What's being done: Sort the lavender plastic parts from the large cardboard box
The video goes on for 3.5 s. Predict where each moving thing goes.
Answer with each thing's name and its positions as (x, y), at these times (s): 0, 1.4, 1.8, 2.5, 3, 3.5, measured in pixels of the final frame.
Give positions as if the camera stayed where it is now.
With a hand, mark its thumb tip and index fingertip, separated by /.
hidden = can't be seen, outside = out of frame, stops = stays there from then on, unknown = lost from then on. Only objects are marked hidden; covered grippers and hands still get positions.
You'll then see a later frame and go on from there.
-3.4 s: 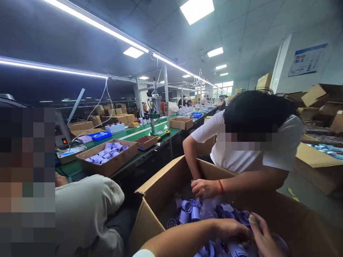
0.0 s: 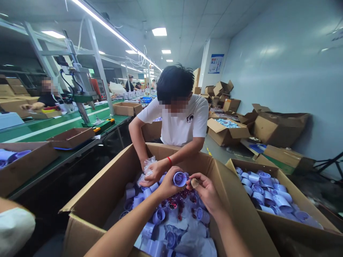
lavender plastic cup-shaped part: (180, 179) (183, 184) (184, 191) (182, 192) (182, 189) (184, 189)
small metal hand tool: (190, 182) (187, 186) (186, 192) (184, 192) hidden hidden
left hand: (184, 186)/(183, 174) (183, 190)/(186, 179) (182, 197)/(186, 188) (179, 197)/(184, 191) (177, 195)/(183, 189) (181, 197)/(185, 189)
right hand: (192, 180)/(190, 180) (185, 183)/(184, 182) (184, 192)/(183, 183) (181, 193)/(183, 188) (182, 192)/(179, 186) (181, 190)/(185, 187)

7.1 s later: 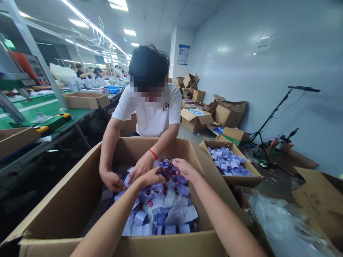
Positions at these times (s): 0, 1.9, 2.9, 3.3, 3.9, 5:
lavender plastic cup-shaped part: hidden (159, 180) (160, 175) (162, 176) (165, 176) hidden
small metal hand tool: hidden (181, 162) (174, 165) (174, 164) (173, 168) (169, 173)
left hand: (164, 182)/(166, 173) (164, 164)/(163, 169) (166, 186)/(165, 169) (166, 186)/(166, 170) (163, 184)/(169, 175) unknown
right hand: (170, 165)/(170, 164) (180, 157)/(178, 161) (175, 161)/(172, 163) (174, 162)/(173, 164) (170, 166)/(173, 168) (165, 174)/(168, 174)

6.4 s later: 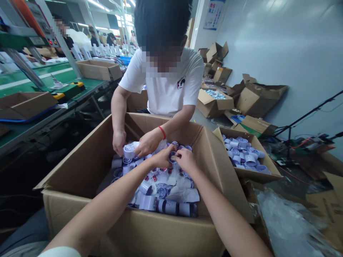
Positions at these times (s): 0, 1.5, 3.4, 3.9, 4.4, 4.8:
lavender plastic cup-shaped part: hidden hidden hidden hidden (175, 152) (167, 152)
left hand: (170, 165)/(176, 154) (167, 170)/(176, 163) (166, 171)/(163, 169) (171, 162)/(169, 161) unknown
right hand: (174, 157)/(174, 157) (172, 163)/(169, 161) (167, 169)/(169, 169) (178, 174)/(179, 172) (169, 152)/(173, 149) (163, 155)/(167, 145)

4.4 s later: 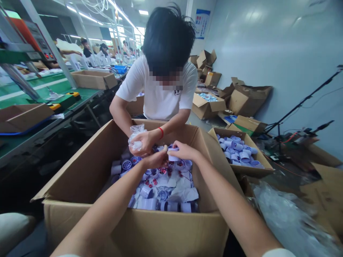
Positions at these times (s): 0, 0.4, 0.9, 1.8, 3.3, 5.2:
lavender plastic cup-shaped part: (173, 153) (166, 155) (164, 150) (165, 153) (166, 153) (166, 156)
small metal hand tool: hidden hidden hidden (184, 160) (188, 148) (182, 161)
right hand: (168, 155)/(172, 151) (162, 157)/(165, 147) (169, 150)/(166, 154) (181, 164)/(182, 162) (184, 148)/(184, 148) (179, 165)/(181, 160)

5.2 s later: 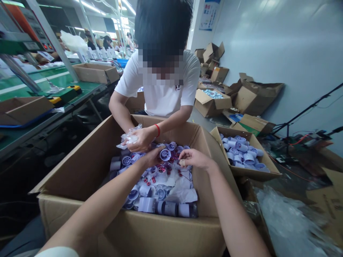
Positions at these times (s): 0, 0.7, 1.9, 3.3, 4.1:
lavender plastic cup-shaped part: (165, 155) (170, 155) (171, 160) (170, 155) (169, 154)
small metal hand tool: (181, 161) (181, 158) (181, 160) (172, 156) (171, 155)
left hand: (167, 147)/(166, 151) (169, 152)/(172, 148) (167, 168)/(171, 155) (170, 165)/(172, 153) (172, 164)/(174, 152)
right hand: (178, 166)/(180, 161) (176, 160)/(179, 156) (178, 163)/(180, 158) (172, 156)/(168, 154) (170, 155)/(169, 155)

